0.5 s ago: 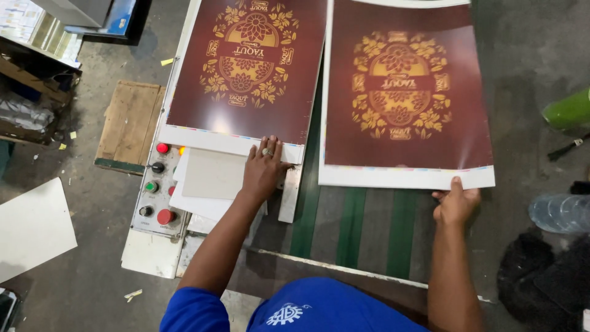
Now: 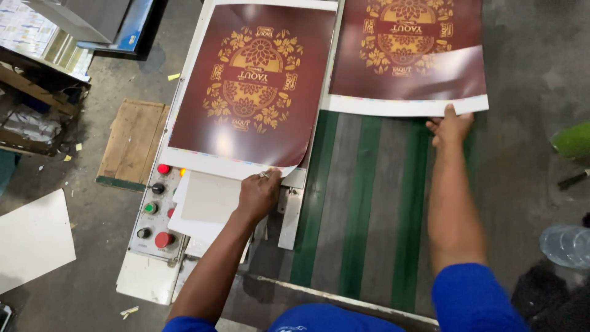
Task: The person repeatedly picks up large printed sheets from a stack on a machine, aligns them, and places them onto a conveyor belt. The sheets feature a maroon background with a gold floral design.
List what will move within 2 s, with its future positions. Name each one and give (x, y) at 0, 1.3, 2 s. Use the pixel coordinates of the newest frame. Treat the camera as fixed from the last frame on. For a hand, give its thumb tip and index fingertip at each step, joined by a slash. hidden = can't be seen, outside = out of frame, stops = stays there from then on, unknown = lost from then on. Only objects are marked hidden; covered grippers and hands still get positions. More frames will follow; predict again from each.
maroon sheet with gold floral print: (254, 79) (411, 126) (404, 49)
maroon sheet with gold floral print: hidden (255, 85) (255, 97)
left hand: (275, 181)/(278, 173) (284, 184)/(273, 160) (268, 190)/(272, 184)
right hand: (453, 106)/(457, 103) (442, 222)/(444, 215) (412, 178)/(415, 166)

